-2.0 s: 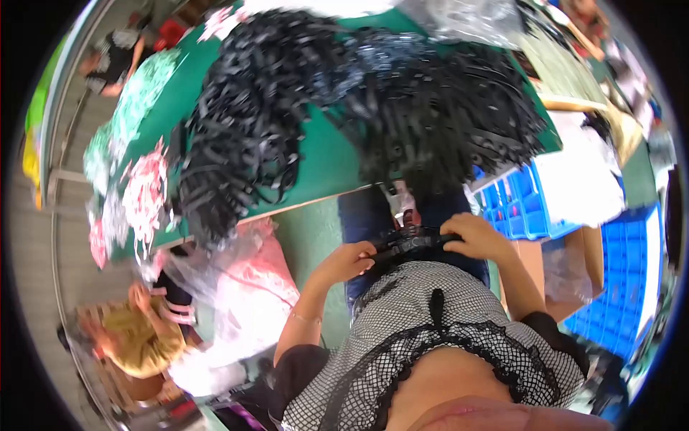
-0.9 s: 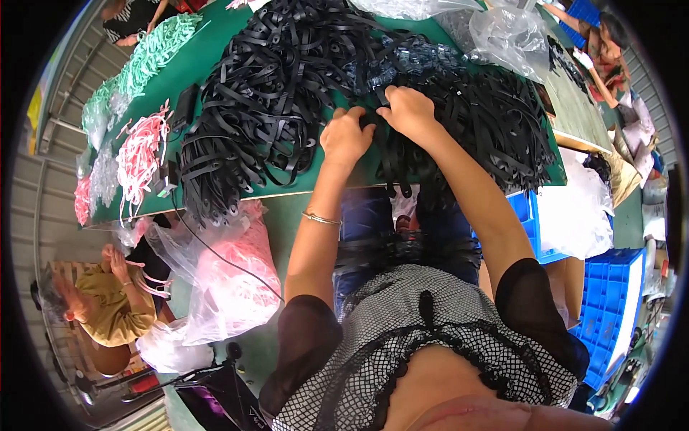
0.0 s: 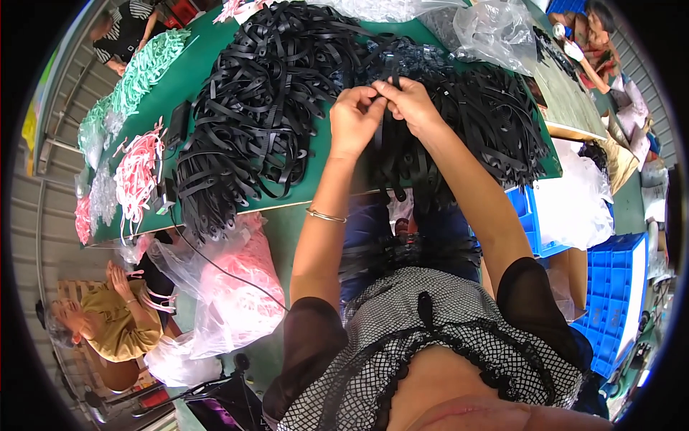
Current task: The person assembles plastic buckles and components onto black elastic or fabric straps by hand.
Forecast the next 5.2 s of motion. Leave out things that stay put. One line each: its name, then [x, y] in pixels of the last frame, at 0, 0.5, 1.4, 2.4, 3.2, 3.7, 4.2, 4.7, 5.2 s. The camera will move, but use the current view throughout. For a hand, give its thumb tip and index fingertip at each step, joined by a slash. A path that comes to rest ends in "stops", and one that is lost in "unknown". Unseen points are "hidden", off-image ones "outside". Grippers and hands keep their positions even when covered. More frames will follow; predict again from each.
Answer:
black rubber strap pair: [393, 101] [469, 98] [462, 179] [454, 201] [447, 203] [447, 209] [444, 215] stops
translucent plastic buckle: hidden hidden [378, 103] [420, 189] [428, 203] [426, 210] [422, 217] [421, 220] [422, 225]
left hand: [376, 101]/[370, 97] [387, 90]/[370, 82] [380, 109]/[377, 91] [404, 176]/[422, 192] [414, 190]/[424, 198] [422, 203]/[427, 199] [417, 209]/[419, 217] [414, 218]/[414, 221] [420, 224]/[418, 221]
right hand: [378, 84]/[380, 90] [476, 71]/[458, 77] [460, 163]/[439, 163] [437, 206]/[435, 191] [439, 209]/[440, 195] [453, 195]/[445, 201] [432, 222]/[431, 211] [428, 226]/[426, 212] [430, 228]/[428, 215]

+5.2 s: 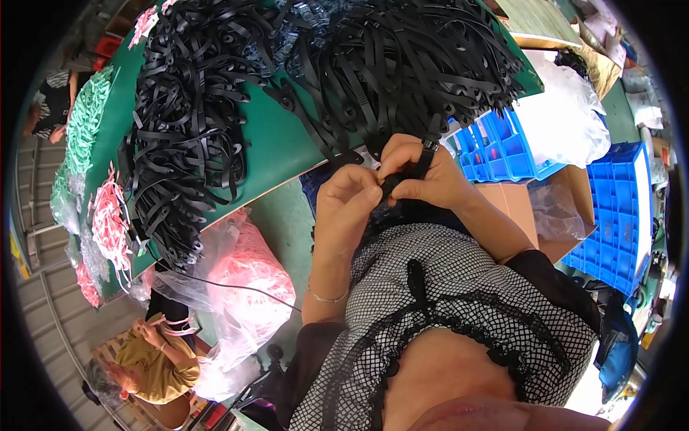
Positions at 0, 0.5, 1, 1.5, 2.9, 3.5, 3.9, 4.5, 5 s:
black rubber strap pair: [403, 176] [402, 170] [399, 168] [386, 164] [414, 169] [407, 173] [415, 167] [405, 193] [414, 181]
translucent plastic buckle: [382, 191] [375, 183] [371, 175] [373, 165] [393, 176] [388, 178] [386, 180] [390, 209] [393, 182]
left hand: [379, 191]/[376, 186] [380, 197]/[379, 173] [367, 177]/[372, 167] [367, 164]/[368, 167] [383, 180]/[383, 180] [382, 182]/[380, 177] [381, 184]/[372, 172] [374, 208]/[389, 207] [392, 178]/[398, 190]
right hand: [393, 191]/[387, 177] [386, 191]/[390, 171] [384, 186]/[386, 172] [381, 178]/[383, 161] [401, 182]/[396, 165] [395, 192]/[390, 171] [399, 172]/[398, 178] [403, 200]/[414, 211] [407, 198]/[399, 176]

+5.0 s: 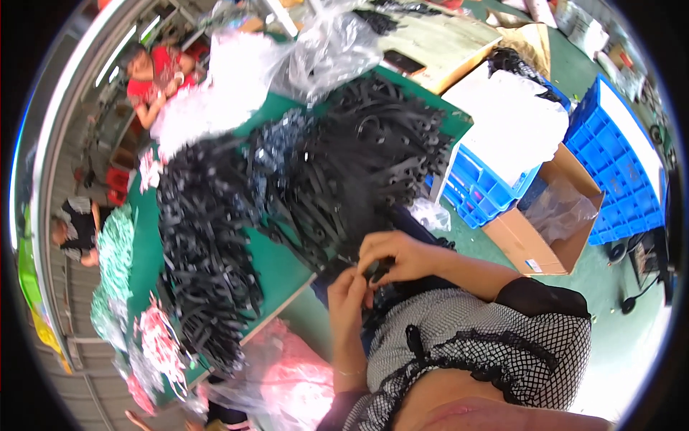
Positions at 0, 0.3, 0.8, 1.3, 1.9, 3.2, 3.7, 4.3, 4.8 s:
black rubber strap pair: [379, 269] [384, 255] [375, 254] [359, 264] [354, 268] [359, 273] [361, 278] [356, 279] [364, 296]
translucent plastic buckle: [364, 276] [367, 269] [350, 266] [331, 264] [342, 274] [355, 276] [351, 286] [355, 293] [359, 300]
left hand: [360, 274]/[371, 280] [356, 271]/[368, 274] [338, 276]/[348, 264] [330, 267]/[340, 260] [327, 280]/[350, 283] [347, 278]/[350, 272] [338, 286]/[346, 286] [358, 285]/[349, 277] [344, 302]/[364, 301]
right hand: [376, 285]/[364, 271] [372, 275]/[363, 265] [367, 271]/[361, 256] [357, 272]/[360, 269] [358, 259]/[362, 272] [365, 276]/[364, 270] [364, 288]/[355, 274] [361, 275]/[365, 271] [368, 281]/[379, 292]

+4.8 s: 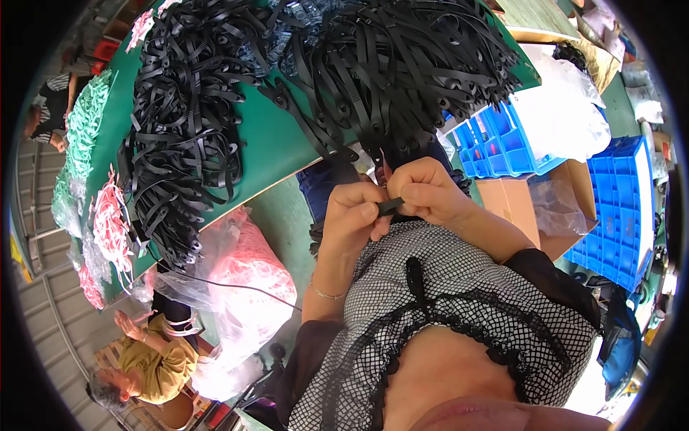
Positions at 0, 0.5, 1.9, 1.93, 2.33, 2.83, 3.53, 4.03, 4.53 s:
black rubber strap pair: [391, 205] [397, 177] hidden hidden hidden hidden hidden hidden hidden
translucent plastic buckle: [382, 208] [381, 186] hidden hidden hidden hidden hidden hidden hidden
black rubber strap pair: hidden [308, 121] [271, 100] [271, 99] [279, 111] [292, 112] [392, 108] [381, 133] [377, 164]
translucent plastic buckle: hidden hidden hidden hidden hidden hidden [257, 66] [329, 129] [344, 162]
left hand: [366, 206]/[385, 212] [370, 185]/[382, 190] [288, 135]/[288, 135] [287, 135]/[288, 135] [288, 134]/[286, 125] [318, 132]/[314, 120] [264, 67]/[249, 66] [318, 133]/[337, 125] [319, 156]/[349, 157]
right hand: [403, 187]/[408, 206] [390, 197]/[382, 174] [299, 123]/[303, 106] [299, 123]/[303, 105] [303, 120]/[296, 98] [313, 112]/[305, 106] [386, 79]/[357, 96] [376, 128]/[355, 128] [373, 169]/[367, 153]

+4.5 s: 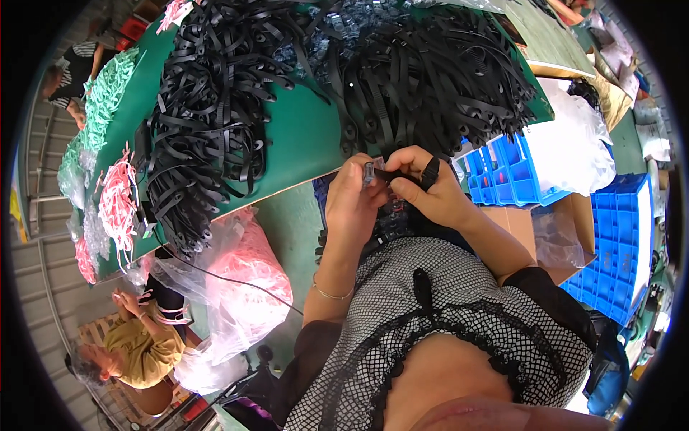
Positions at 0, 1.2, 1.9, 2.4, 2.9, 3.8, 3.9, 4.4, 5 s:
black rubber strap pair: [405, 177] [403, 193] [390, 177] [408, 190] [397, 214] [395, 181] [395, 178] [392, 187] [384, 191]
translucent plastic buckle: [370, 172] [382, 192] [371, 192] [375, 204] [378, 218] [376, 193] [365, 182] [360, 181] [369, 191]
left hand: [348, 163]/[375, 168] [372, 189]/[376, 193] [381, 197]/[368, 180] [391, 210]/[382, 202] [366, 213]/[385, 218] [364, 195]/[378, 197] [349, 191]/[368, 189] [380, 192]/[373, 184] [350, 188]/[365, 217]
right hand: [395, 183]/[391, 167] [389, 205]/[388, 188] [401, 179]/[402, 177] [389, 199]/[401, 212] [404, 207]/[408, 218] [388, 198]/[385, 178] [387, 194]/[384, 173] [386, 186]/[378, 173] [385, 183]/[382, 189]

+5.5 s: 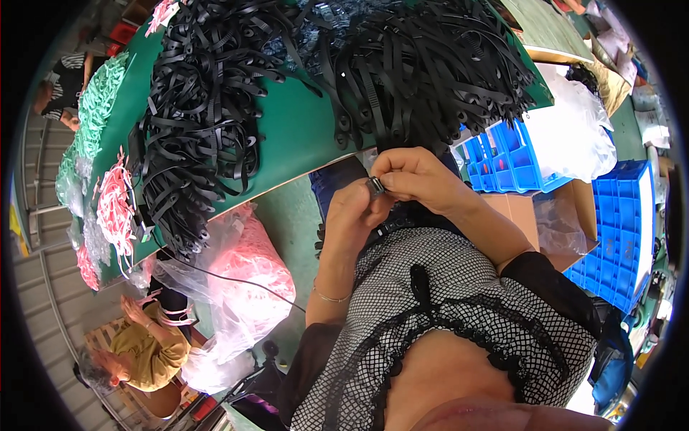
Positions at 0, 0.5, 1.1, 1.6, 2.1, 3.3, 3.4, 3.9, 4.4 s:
black rubber strap pair: [385, 186] [389, 183] [386, 189] [383, 181] [392, 217] [408, 189] [417, 196] [406, 214] [400, 216]
translucent plastic buckle: [375, 186] [378, 185] [372, 193] [373, 188] [384, 220] [383, 201] [392, 206] [392, 216] [392, 216]
left hand: [357, 187]/[377, 205] [365, 185]/[372, 183] [360, 192]/[365, 194] [373, 196]/[360, 181] [380, 216]/[389, 222] [368, 208]/[376, 201] [366, 220]/[371, 211] [331, 194]/[329, 184] [331, 56]/[317, 59]
right hand: [382, 179]/[378, 185] [395, 191]/[394, 182] [381, 204]/[376, 184] [388, 188]/[390, 177] [400, 207]/[409, 221] [408, 204]/[402, 184] [425, 203]/[421, 185] [425, 220]/[418, 202] [404, 183]/[394, 167]

